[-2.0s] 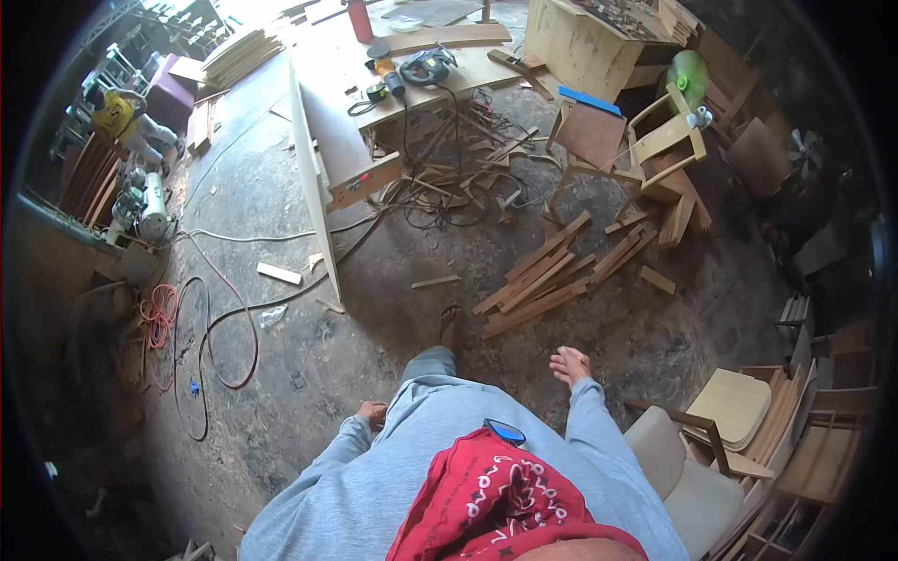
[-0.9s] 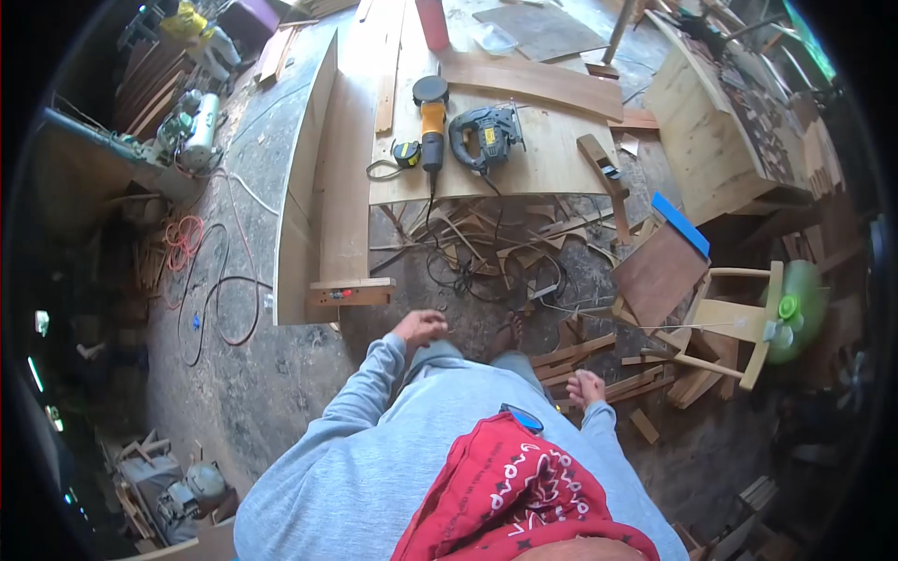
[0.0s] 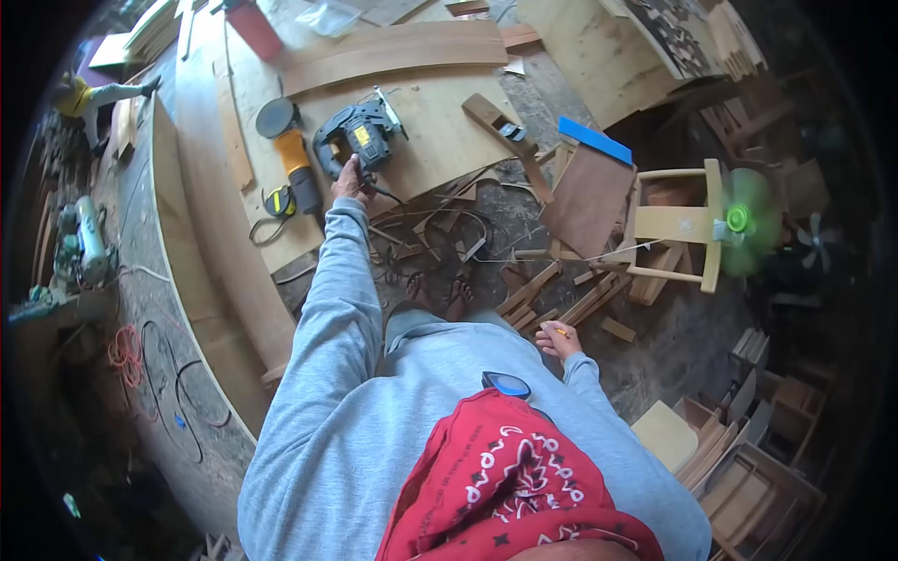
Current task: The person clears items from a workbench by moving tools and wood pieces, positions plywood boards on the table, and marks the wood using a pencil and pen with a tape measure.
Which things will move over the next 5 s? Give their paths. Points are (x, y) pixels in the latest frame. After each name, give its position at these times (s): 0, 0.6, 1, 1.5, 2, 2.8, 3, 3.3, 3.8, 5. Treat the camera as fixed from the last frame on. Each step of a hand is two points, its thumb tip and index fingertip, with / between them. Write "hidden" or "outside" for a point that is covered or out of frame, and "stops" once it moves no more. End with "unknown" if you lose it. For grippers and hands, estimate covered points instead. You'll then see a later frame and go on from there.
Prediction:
grey electric jigsaw: (356, 139) (377, 140) (521, 209) (590, 211) (599, 171) (588, 178) stops
yellow pencil: (561, 332) (575, 307) (596, 297) hidden hidden (593, 194) (548, 119) (467, 115) (406, 144) hidden
left hand: (352, 154)/(357, 160) (360, 158)/(365, 159) (489, 227)/(489, 241) (582, 214)/(562, 220) (591, 177)/(585, 184) (519, 241)/(515, 245) (430, 209)/(428, 215) (295, 192)/(275, 190) (302, 188)/(275, 182) (421, 151)/(360, 129)
right hand: (543, 323)/(541, 324) (564, 295)/(559, 298) (585, 282)/(577, 285) (580, 355)/(574, 356) (581, 365)/(577, 367) (572, 191)/(576, 181) (522, 119)/(531, 104) (441, 130)/(446, 111) (383, 168)/(392, 139) (498, 56)/(495, 57)

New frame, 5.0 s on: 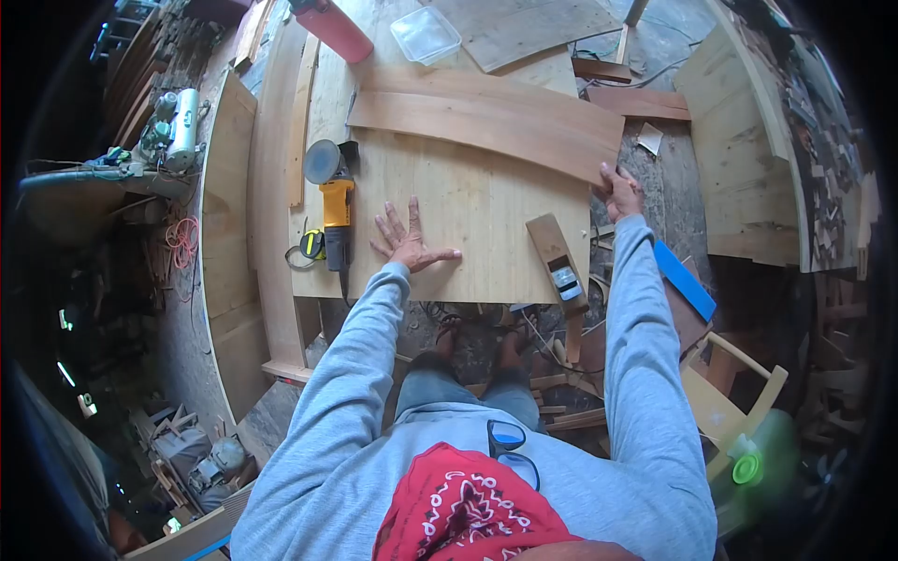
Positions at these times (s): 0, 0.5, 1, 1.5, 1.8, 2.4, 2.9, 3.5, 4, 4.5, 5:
pair of reddish wooden planks: (488, 116) (492, 135) (583, 185) (576, 59) (543, 21) stops
clear plastic container: (425, 34) (425, 34) (425, 34) (425, 34) (425, 34) (420, 30) (423, 53) (750, 103) hidden hidden hidden
yellow pencil: hidden (615, 228) hidden hidden hidden (434, 13) (461, 36) (793, 139) (800, 128) (729, 23) outside
right hand: (606, 164)/(605, 160) (593, 198)/(593, 190) (683, 319)/(683, 300) (636, 131)/(640, 132) (586, 75)/(604, 85) (391, 59)/(431, 19) (419, 82)/(451, 37) (742, 123)/(775, 122) (769, 115)/(778, 119) (701, 19)/(724, 11) (313, 15)/outside

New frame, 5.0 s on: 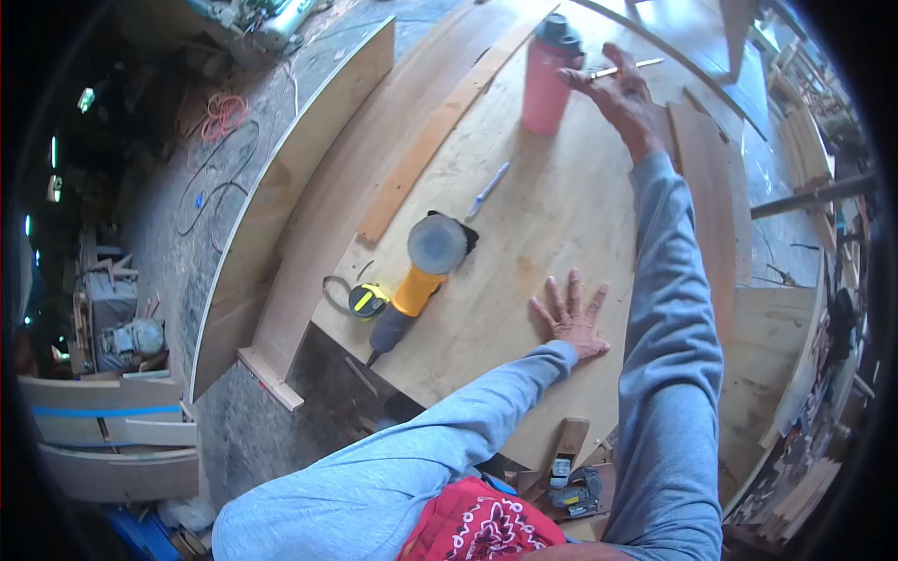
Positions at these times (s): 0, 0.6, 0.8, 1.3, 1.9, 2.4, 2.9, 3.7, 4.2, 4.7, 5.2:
orange and black angle grinder: (415, 290) (415, 290) (415, 290) (415, 290) (415, 290) (415, 290) (415, 290) (415, 290) (415, 290) (417, 289) (437, 309)
pink water bottle: (549, 77) (558, 105) (675, 168) (803, 438) (801, 450) (819, 414) (826, 391) (822, 398) stops
yellow pencil: (620, 69) (787, 296) (803, 362) (806, 466) (798, 474) hidden hidden hidden (668, 435) (577, 457) (503, 375)
left hand: (606, 347)/(603, 285) (578, 312)/(583, 281) (603, 345)/(605, 292) (608, 352)/(608, 291) (598, 345)/(601, 284) (598, 347)/(600, 284) (593, 346)/(598, 283) (600, 349)/(598, 282) (597, 353)/(602, 312) (424, 323)/(393, 285) (421, 337)/(415, 303)
right hand: (565, 76)/(614, 46) (550, 98)/(577, 81) (684, 166)/(710, 159) (804, 435)/(819, 440) (802, 449)/(810, 455) (824, 410)/(833, 418) (831, 381)/(834, 390) (807, 392)/(812, 394) (661, 423)/(655, 420) (557, 447)/(561, 446) (476, 360)/(488, 352)

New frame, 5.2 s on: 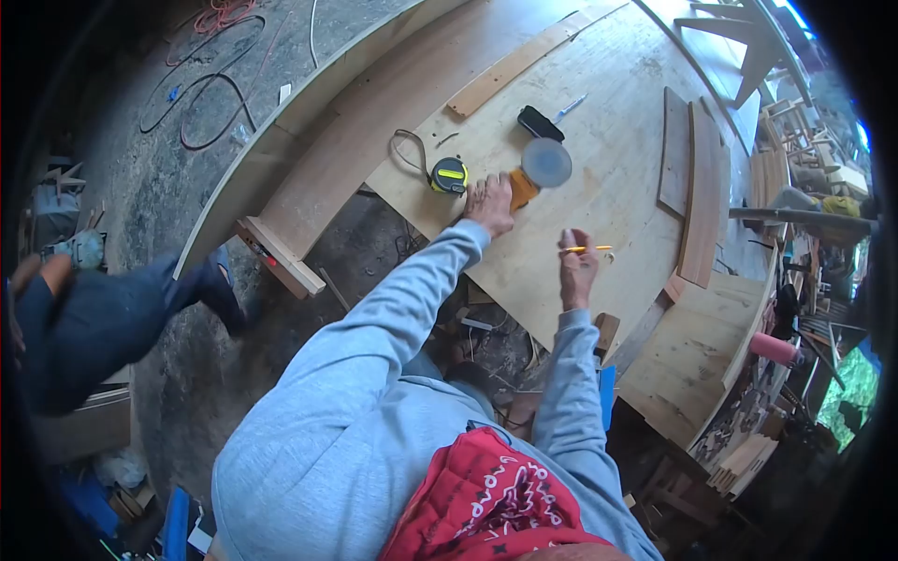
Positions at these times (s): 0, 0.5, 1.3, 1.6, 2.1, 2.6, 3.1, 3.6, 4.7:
orange and black angle grinder: (519, 188) (516, 236) (518, 244) stops
small black device with barcode label: (540, 125) (539, 125) (601, 197) (609, 314) (584, 391) (560, 398) (536, 404) (484, 402) (503, 398)
yellow pencil: (585, 250) (574, 128) (616, 240) (622, 350) (600, 414) (582, 421) (563, 427) (530, 423) hidden
left hand: (501, 210)/(502, 177) (500, 251)/(515, 217) (420, 225)/(445, 154) (485, 183)/(499, 116) (534, 408)/(565, 391) (566, 355)/(590, 330) (646, 557)/(715, 542) (480, 429)/(489, 396) (502, 412)/(508, 402)
right hand: (567, 232)/(568, 231) (538, 144)/(557, 124) (596, 224)/(595, 198) (600, 350)/(603, 322) (578, 427)/(578, 402) (566, 454)/(562, 425) (533, 439)/(536, 422) (517, 421)/(507, 410) (538, 417)/(530, 418)

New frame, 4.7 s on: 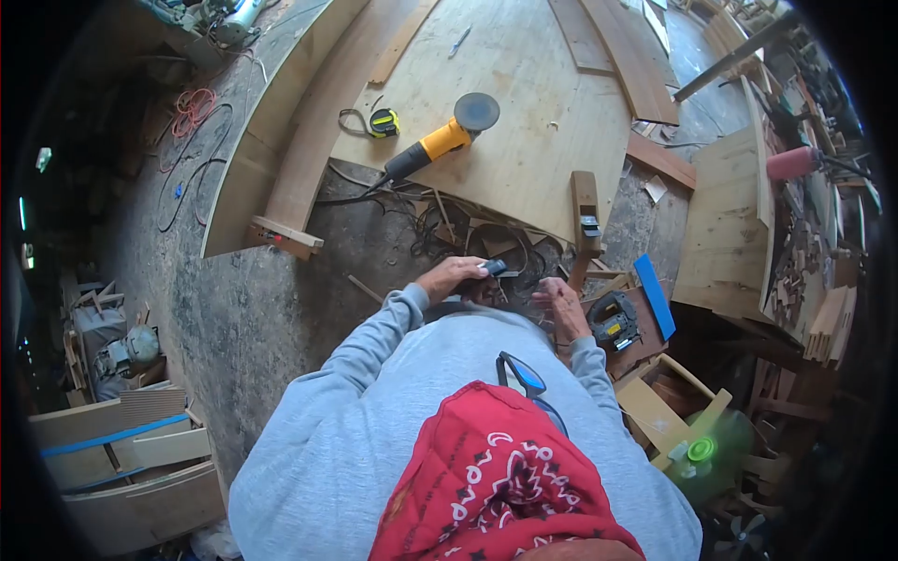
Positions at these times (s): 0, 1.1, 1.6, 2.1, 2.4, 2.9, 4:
small black device with barcode label: (490, 268) (484, 296) (413, 264) (334, 276) (348, 283) (370, 303) (375, 331)
yellow pencil: hidden hidden hidden (401, 264) (368, 240) (400, 279) (402, 301)
left hand: (485, 273)/(496, 270) (484, 301)/(482, 309) (409, 268)/(417, 267) (331, 282)/(342, 275) (340, 288)/(356, 282) (368, 318)/(387, 307) (381, 340)/(388, 324)
right hand: (546, 288)/(540, 294) (504, 347)/(510, 347) (485, 336)/(488, 337) (387, 289)/(388, 285) (354, 261)/(355, 263) (385, 298)/(393, 306) (392, 323)/(400, 327)

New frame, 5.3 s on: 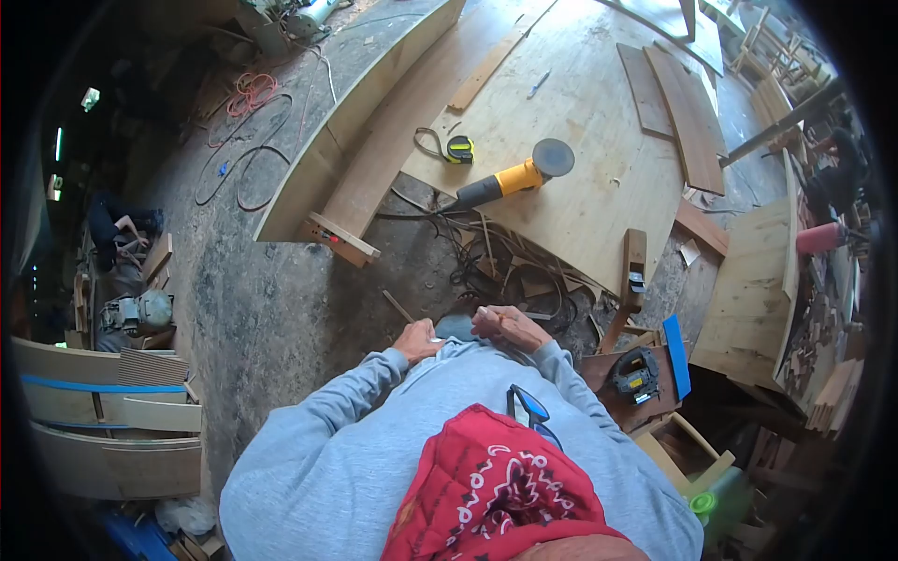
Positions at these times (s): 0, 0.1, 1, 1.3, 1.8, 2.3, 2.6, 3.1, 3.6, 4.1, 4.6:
blue and white pen: (539, 84) (539, 84) (539, 84) (539, 84) (539, 84) (593, 111) (623, 144) (662, 167) (665, 171) (690, 169) (675, 151)
yellow pencil: hidden hidden hidden (604, 287) (628, 277) (643, 151) (640, 144) (664, 169) (665, 174) (690, 171) (677, 154)
left hand: (446, 346)/(428, 339) (442, 341)/(425, 324) (440, 241)/(445, 228) (498, 181)/(497, 169) (534, 99)/(519, 88) (568, 110)/(565, 115) (603, 135)/(599, 138) (551, 134)/(548, 113) stops
right hand: (485, 309)/(477, 325) (478, 309)/(473, 325) (569, 262)/(559, 273) (586, 274)/(585, 277) (615, 267)/(611, 272) (617, 152)/(628, 136) (621, 143)/(625, 133) (653, 158)/(650, 161) (657, 161)/(652, 166) (701, 166)/(686, 159) (668, 141)/(660, 152)

